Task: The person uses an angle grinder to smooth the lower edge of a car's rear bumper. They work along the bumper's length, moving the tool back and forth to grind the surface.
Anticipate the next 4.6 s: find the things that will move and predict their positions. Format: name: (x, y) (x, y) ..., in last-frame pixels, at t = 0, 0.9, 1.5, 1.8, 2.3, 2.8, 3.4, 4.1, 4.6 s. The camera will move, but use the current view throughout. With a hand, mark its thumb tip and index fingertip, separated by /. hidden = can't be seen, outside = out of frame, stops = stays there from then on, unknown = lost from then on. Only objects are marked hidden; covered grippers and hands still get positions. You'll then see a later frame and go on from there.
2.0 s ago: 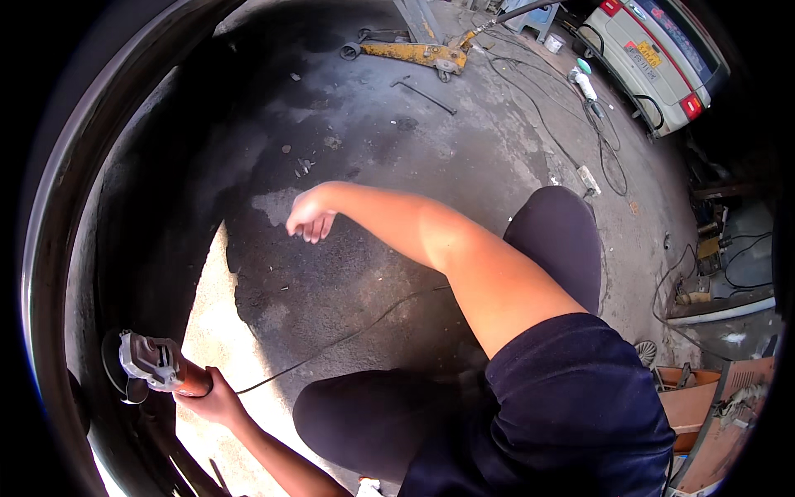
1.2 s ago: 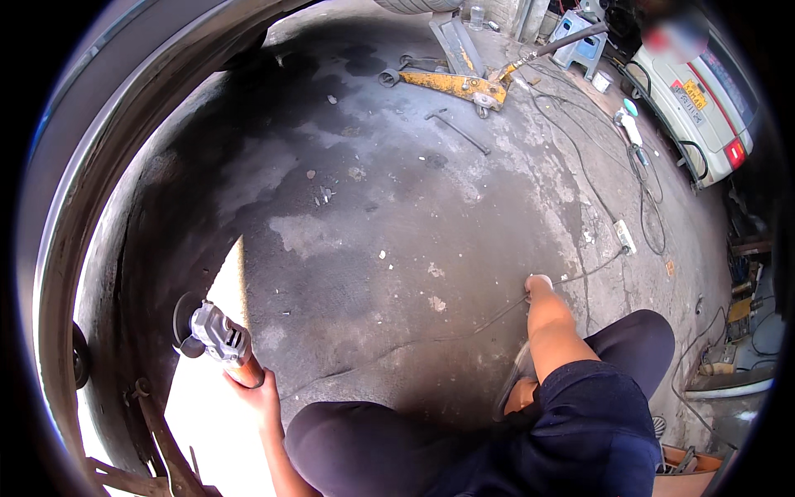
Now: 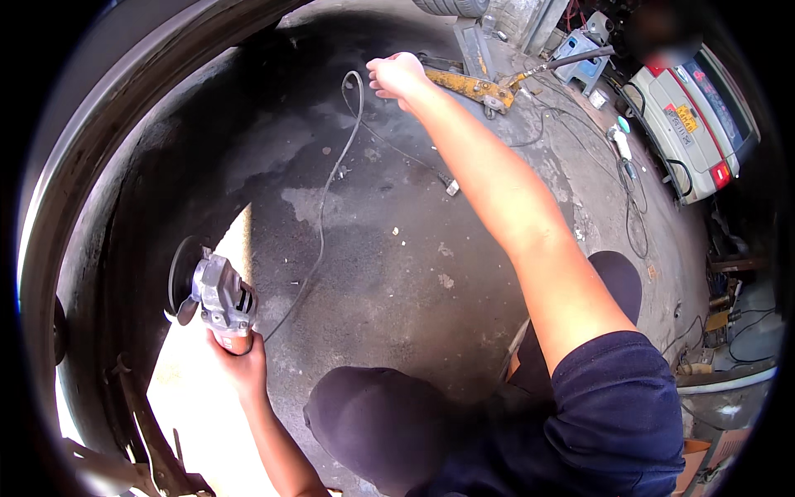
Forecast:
orange and grey angle grinder: (226, 308) (194, 360) (247, 276) (246, 221) (195, 212) (127, 247) (102, 294) (76, 307) (71, 361)
black power cord: (338, 162) (318, 223) stops
left hand: (252, 330)/(213, 319) (245, 372)/(192, 368) (287, 326)/(248, 309) (269, 282)/(229, 259) (230, 267)/(185, 262) (179, 317)/(123, 315) (158, 368)/(101, 359) (142, 370)/(88, 352) (137, 411)/(94, 385)
right hand: (377, 68)/(380, 72) (444, 187)/(432, 179) (434, 195)/(418, 184) (362, 201)/(321, 181) (195, 237)/(173, 213) (139, 254)/(110, 246) (109, 307)/(88, 281) (86, 336)/(73, 293) (85, 383)/(62, 316)

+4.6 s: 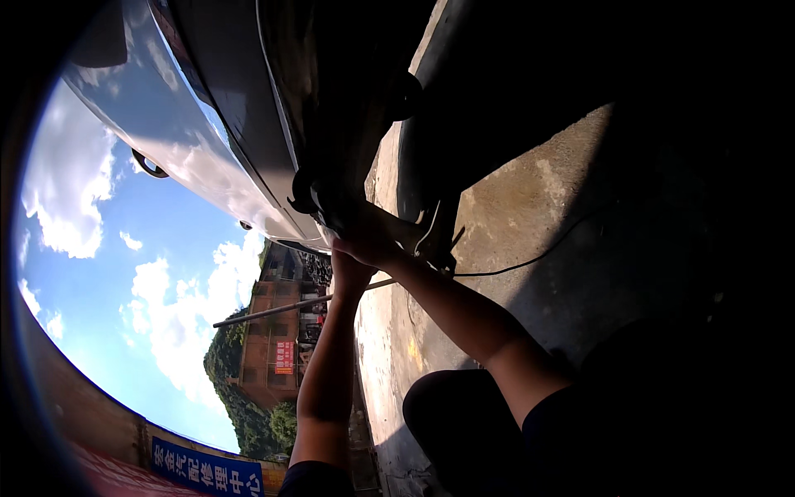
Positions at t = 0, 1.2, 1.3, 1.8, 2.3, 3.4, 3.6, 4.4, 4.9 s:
orange and grey angle grinder: (335, 211) (346, 210) (345, 211) (337, 219) (350, 207) (371, 213) (365, 194) (365, 201) (462, 177)
left hand: (380, 241)/(356, 217) (375, 251)/(344, 254) (373, 253)/(342, 253) (363, 271)/(327, 265) (382, 261)/(343, 255) (402, 248)/(362, 242) (404, 237)/(359, 232) (412, 241)/(377, 240) (377, 252)/(377, 261)
right hand: (331, 236)/(330, 193) (346, 230)/(336, 218) (345, 230)/(333, 219) (340, 239)/(322, 237) (349, 217)/(333, 213) (362, 186)/(346, 184) (355, 178)/(339, 176) (349, 181)/(335, 186) (458, 145)/(438, 143)

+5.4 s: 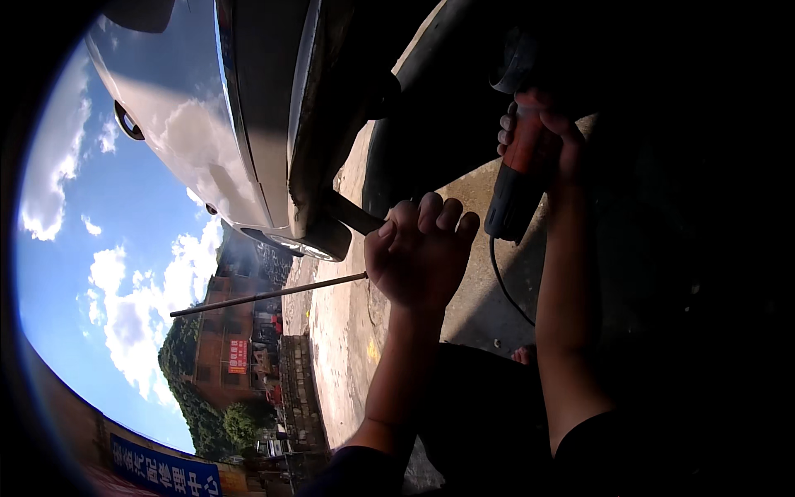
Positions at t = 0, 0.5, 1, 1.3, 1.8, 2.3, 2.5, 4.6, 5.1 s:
orange and grey angle grinder: (528, 139) (529, 149) (413, 181) (359, 185) (353, 185) (362, 159) (365, 189) (345, 194) (353, 183)
left hand: (381, 222)/(402, 247) (423, 208)/(419, 226) (422, 218)/(417, 212) (397, 237)/(378, 218) (387, 235)/(367, 216) (393, 218)/(372, 195) (394, 234)/(373, 211) (378, 238)/(361, 225) (386, 230)/(367, 219)
right hand: (549, 110)/(509, 92) (522, 127)/(504, 117) (411, 162)/(392, 151) (358, 164)/(334, 164) (358, 161)/(333, 163) (370, 133)/(341, 134) (363, 139)/(337, 140) unknown

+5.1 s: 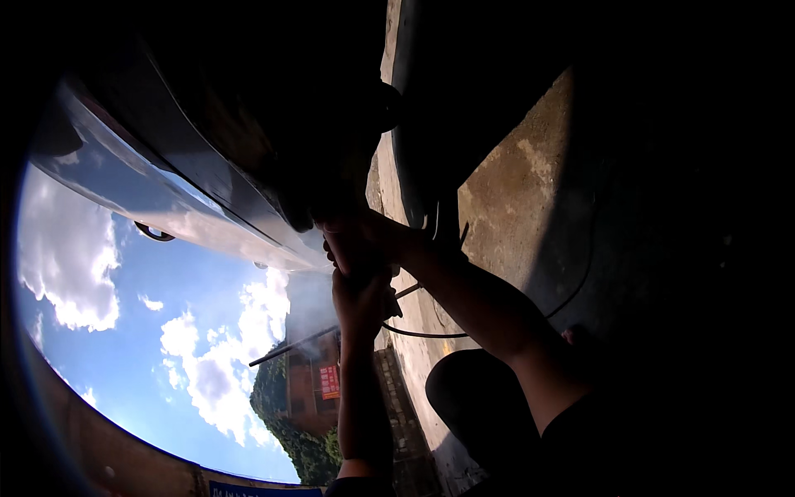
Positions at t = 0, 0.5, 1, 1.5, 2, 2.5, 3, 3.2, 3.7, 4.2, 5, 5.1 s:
orange and grey angle grinder: (345, 239) (343, 251) (340, 247) (338, 242) (342, 267) (336, 256) (342, 250) (344, 252) (345, 254) (413, 246) (452, 193) (458, 201)
left hand: (385, 271)/(370, 264) (383, 279)/(366, 272) (380, 281)/(362, 273) (380, 282)/(362, 271) (380, 291)/(363, 281) (376, 282)/(355, 269) (383, 278)/(362, 272) (384, 279)/(360, 270) (390, 280)/(365, 268) (448, 267)/(442, 263) (506, 211)/(514, 191) (496, 234)/(500, 193)

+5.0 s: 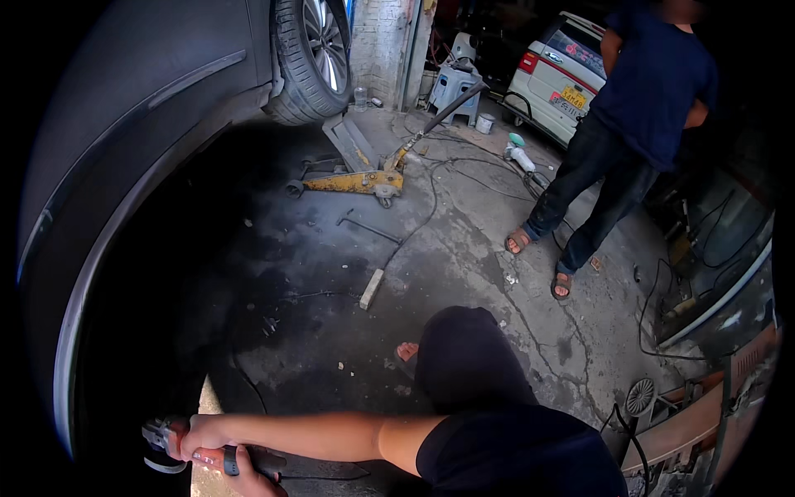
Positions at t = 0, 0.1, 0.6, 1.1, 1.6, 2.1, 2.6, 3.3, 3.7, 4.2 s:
orange and grey angle grinder: (199, 450) (209, 443) (213, 427) (195, 468) (170, 473) (156, 468) (159, 483) (156, 467) (155, 465) (157, 473)
left hand: (240, 439)/(234, 433) (247, 443)/(227, 432) (269, 445)/(242, 450) (254, 477)/(225, 496) (236, 490)/outside (230, 496)/outside outside outside (223, 492)/(187, 496) (221, 496)/outside
right hand: (192, 451)/(196, 453) (193, 451)/(198, 453) (207, 426)/(201, 429) (183, 447)/(171, 467) (152, 447)/(140, 462) (138, 432)/(127, 448) (135, 456)/(132, 478) (132, 423)/(119, 447) (134, 425)/(120, 448) (129, 439)/(113, 454)

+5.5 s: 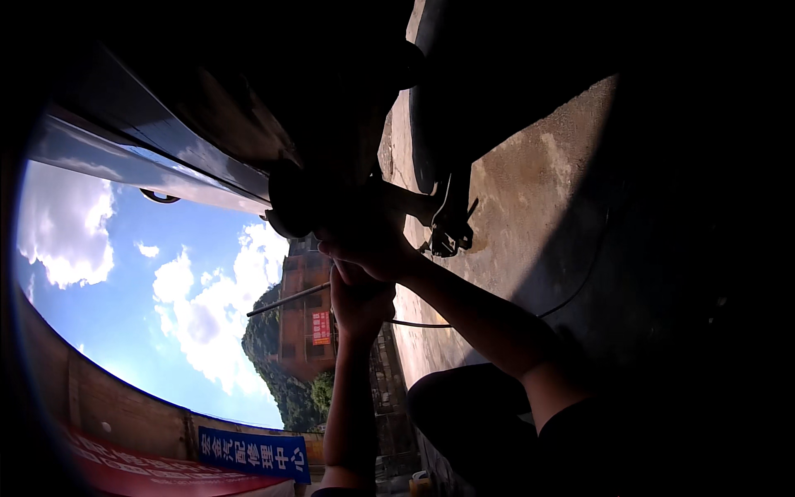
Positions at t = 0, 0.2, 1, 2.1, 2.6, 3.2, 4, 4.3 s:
orange and grey angle grinder: (338, 239) (348, 242) (351, 238) (351, 249) (345, 246) (355, 245) (350, 236) (352, 229)
left hand: (392, 279)/(365, 258) (393, 283)/(369, 263) (390, 273)/(358, 267) (390, 282)/(357, 280) (387, 277)/(361, 268) (397, 271)/(370, 267) (391, 266)/(366, 261) (391, 260)/(361, 256)
right hand: (322, 246)/(324, 216) (326, 250)/(331, 218) (333, 229)/(329, 224) (334, 234)/(330, 237) (331, 240)/(327, 234) (339, 236)/(332, 231) (335, 228)/(329, 222) (335, 218)/(329, 214)

